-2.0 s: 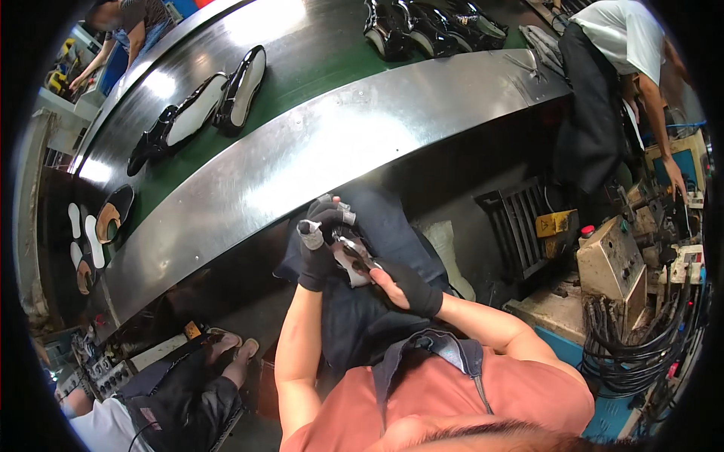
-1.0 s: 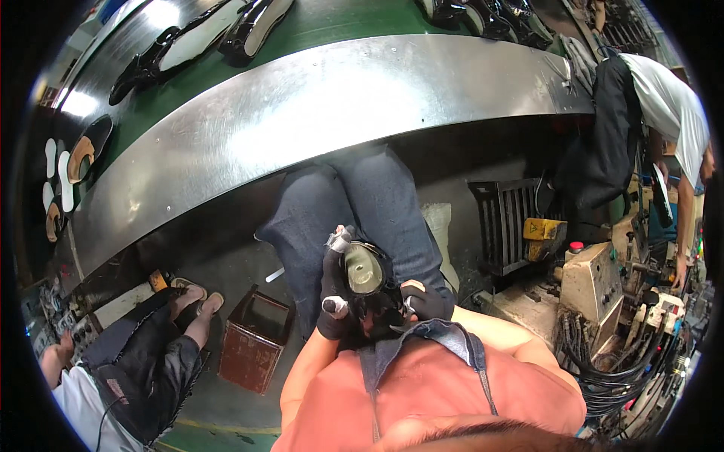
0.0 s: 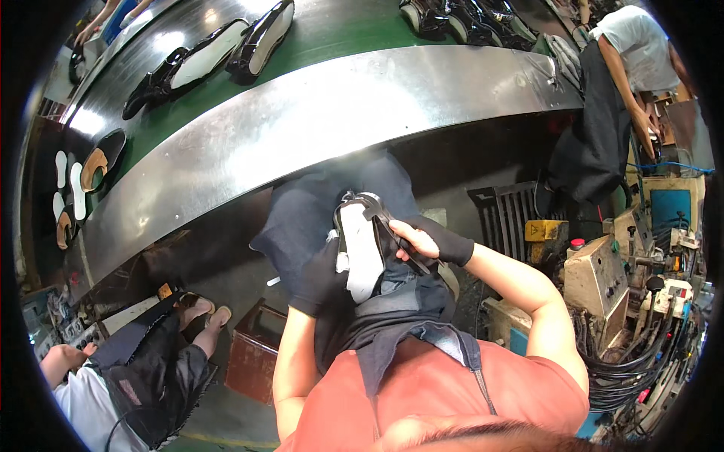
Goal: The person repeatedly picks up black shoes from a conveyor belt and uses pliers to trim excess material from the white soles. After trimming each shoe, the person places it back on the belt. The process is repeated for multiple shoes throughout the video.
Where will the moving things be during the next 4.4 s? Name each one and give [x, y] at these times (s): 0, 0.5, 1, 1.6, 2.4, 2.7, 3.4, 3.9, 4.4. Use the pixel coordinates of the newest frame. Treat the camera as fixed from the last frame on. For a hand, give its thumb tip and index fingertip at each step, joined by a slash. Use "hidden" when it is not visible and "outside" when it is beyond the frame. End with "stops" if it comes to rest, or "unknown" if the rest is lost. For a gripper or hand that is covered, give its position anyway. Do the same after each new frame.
metal pliers: [391, 232] [391, 232] [384, 238] [370, 272] [399, 269] [401, 272] [397, 302] [400, 295] [413, 261]
left hand: [347, 263]/[336, 234] [354, 263]/[341, 237] [363, 253]/[340, 229] [367, 248]/[327, 219] [364, 266]/[354, 261] [365, 291]/[359, 275] [386, 304]/[354, 273] [366, 309]/[340, 277] [366, 271]/[346, 244]
right hand: [392, 222]/[392, 244] [400, 235]/[412, 239] [396, 240]/[415, 233] [384, 279]/[393, 257] [414, 280]/[423, 276] [412, 279]/[419, 275] [399, 322]/[413, 304] [415, 300]/[423, 292] [425, 272]/[434, 282]

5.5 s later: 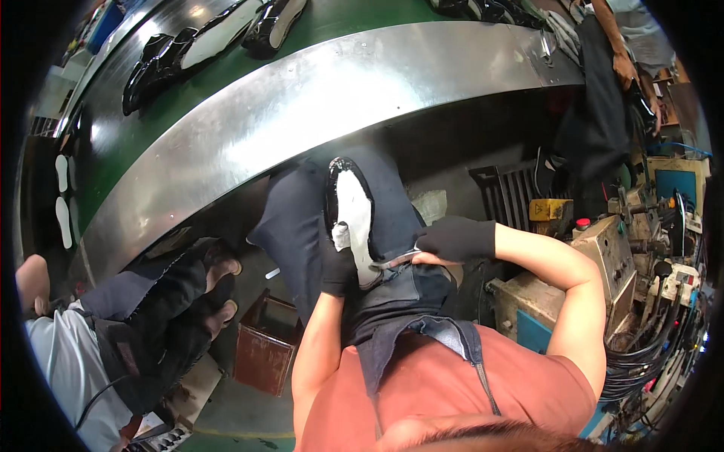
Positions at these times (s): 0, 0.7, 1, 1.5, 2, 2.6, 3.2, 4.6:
metal pliers: [400, 260] [380, 241] [394, 235] [400, 237] [398, 234] [399, 230] [361, 255] hidden
glossy black shoe with white sole: [352, 221] [355, 218] [350, 217] [373, 1] outside stops
glossy black shoe with white sole: [275, 24] [275, 24] [275, 24] [275, 24] [295, 14] [308, 239] [346, 226] [349, 264]
left hand: [343, 228]/[339, 214] [346, 225]/[341, 211] [362, 239]/[341, 209] [373, 58]/[373, 54] [295, 38]/[263, 27] [267, 232]/[256, 203] [288, 198]/[339, 191] [302, 263]/[318, 215]
right hand: [417, 265]/[430, 253] [391, 252]/[402, 252] [402, 243]/[413, 246] [405, 235]/[399, 257] [406, 234]/[401, 256] [404, 232]/[395, 253] [377, 241]/[353, 257] [381, 288]/[374, 282]

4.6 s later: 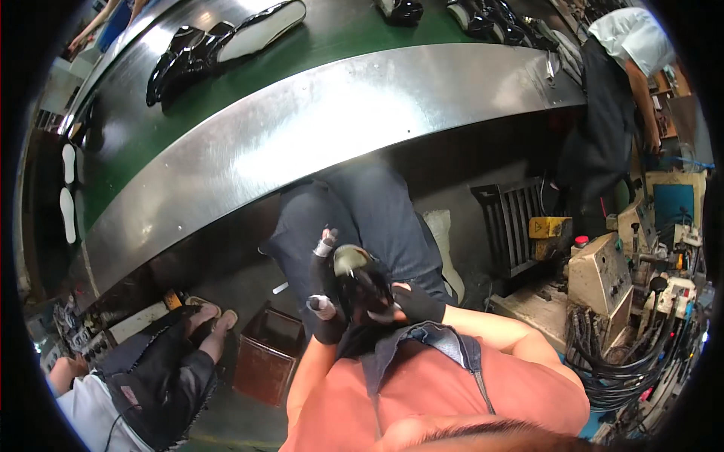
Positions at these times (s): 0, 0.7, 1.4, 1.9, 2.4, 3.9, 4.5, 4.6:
metal pliers: hidden [386, 260] [381, 244] [408, 225] [412, 279] [396, 280] [417, 257] [413, 253]
glossy black shoe with white sole: [362, 287] [358, 245] [371, 246] [367, 242] [370, 253] [371, 246] [367, 240] [365, 240]
left hand: [322, 290]/[334, 240] [336, 238]/[339, 227] [360, 267]/[350, 244] [362, 221]/[332, 210] [385, 299]/[358, 274] [386, 295]/[368, 272] [371, 259]/[340, 237] [366, 268]/[345, 247]
right hand: [391, 309]/[383, 303] [390, 261]/[392, 282] [397, 255]/[416, 249] [426, 233]/[448, 220] [422, 288]/[428, 291] [405, 291]/[410, 293] [427, 268]/[428, 288] [424, 265]/[430, 274]

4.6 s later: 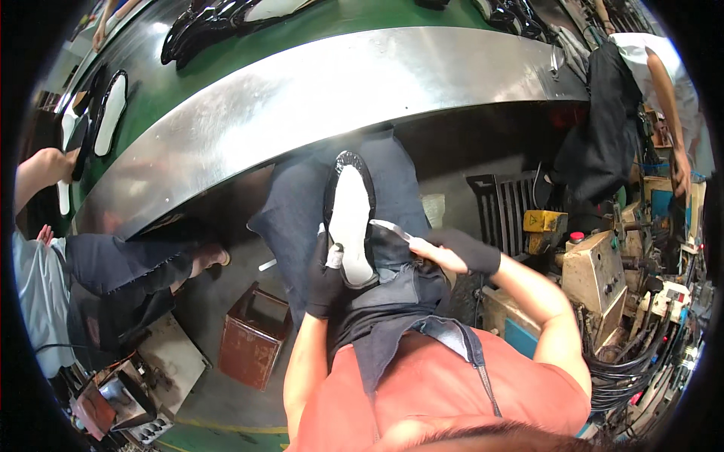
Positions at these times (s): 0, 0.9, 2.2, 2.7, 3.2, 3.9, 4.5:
metal pliers: [402, 234] [375, 249] [409, 222] [400, 217] [391, 217] [381, 181] [364, 227]
glossy black shoe with white sole: [352, 219] [341, 216] [345, 127] outside stops
glossy black shoe with white sole: [278, 9] [278, 9] [278, 9] [278, 9] [293, 4] [337, 213] [332, 213]
left hand: [352, 249]/[331, 226] [309, 217]/[330, 211] [352, 112]/[351, 111] [308, 27]/outside [311, 16]/[303, 21] [342, 231]/[317, 186] [315, 145]/[344, 165]
right hand: [412, 247]/[419, 257] [390, 257]/[401, 246] [413, 229]/[400, 232] [408, 221]/[396, 244] [400, 220]/[391, 238] [396, 195]/[384, 207] [381, 237]/[363, 254]

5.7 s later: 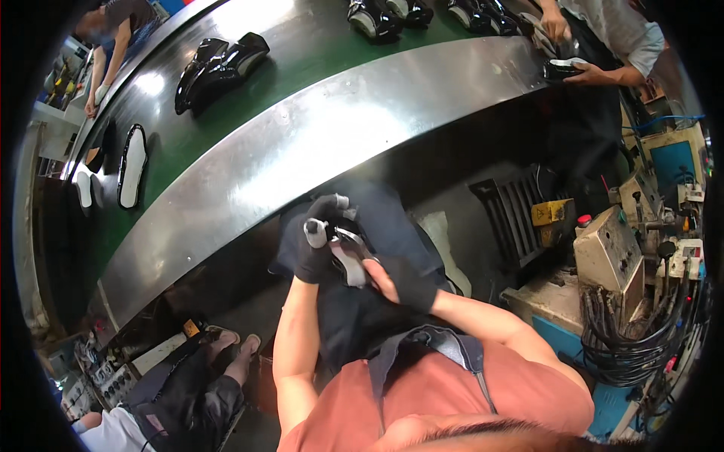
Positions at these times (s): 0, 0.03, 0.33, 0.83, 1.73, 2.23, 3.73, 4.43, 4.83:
metal pliers: [361, 250] [360, 251] hidden hidden [382, 245] [374, 251] [393, 289] [406, 294] [406, 301]
glossy black shoe with white sole: [347, 251] [346, 252] [364, 295] [377, 312] [362, 258] [363, 255] [362, 257] [367, 260] [369, 259]
left hand: [325, 223]/[343, 204] [323, 222]/[340, 203] [305, 282]/[337, 242] [312, 289]/[360, 269] [341, 260]/[342, 248] [346, 256]/[360, 247] [365, 281]/[371, 277] [391, 302]/[361, 280] [391, 302]/[363, 279]
right hand: [367, 265]/[364, 276] [364, 267]/[363, 273] [398, 324]/[393, 311] [412, 335]/[407, 319] [380, 234]/[383, 259] [392, 257]/[405, 247] [407, 294]/[419, 280] [424, 297]/[433, 293] [419, 311]/[432, 293]

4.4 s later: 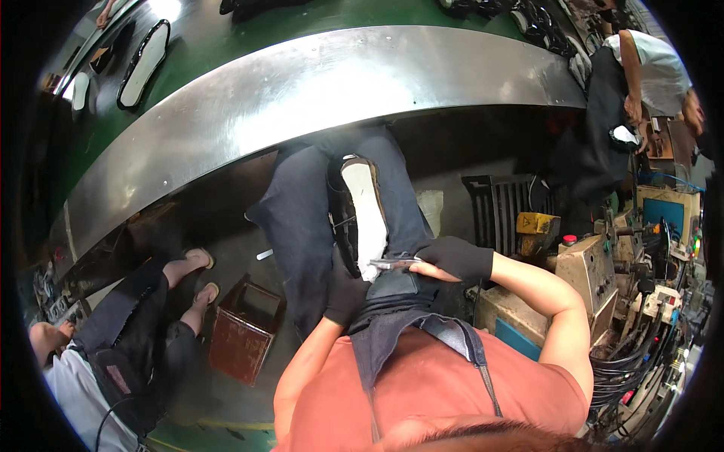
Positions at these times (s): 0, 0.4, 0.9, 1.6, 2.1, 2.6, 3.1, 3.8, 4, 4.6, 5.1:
metal pliers: [396, 263] [394, 271] [388, 266] [436, 259] [393, 239] [380, 231] [401, 245] [410, 235] [373, 237] [403, 233] [403, 230]
glossy black shoe with white sole: [361, 218] [364, 218] [362, 214] [340, 235] [372, 208] [349, 199] [351, 210] [363, 209] [364, 205] [354, 134] outside
left hand: [376, 269]/[348, 239] [376, 269]/[351, 238] [364, 260]/[365, 250] [304, 282]/[283, 245] [364, 249]/[341, 218] [347, 226]/[321, 206] [336, 214]/[337, 205] [355, 209]/[352, 202] [370, 220]/[348, 194] [347, 109]/[353, 104] [340, 21]/outside
right hand: [416, 269]/[423, 268] [407, 283]/[422, 267] [405, 273]/[415, 262] [449, 271]/[456, 269] [409, 250]/[416, 250] [401, 236]/[412, 228] [418, 254]/[429, 247] [432, 248]/[439, 248] [401, 235]/[403, 234] [411, 241]/[400, 262] [413, 237]/[401, 256]

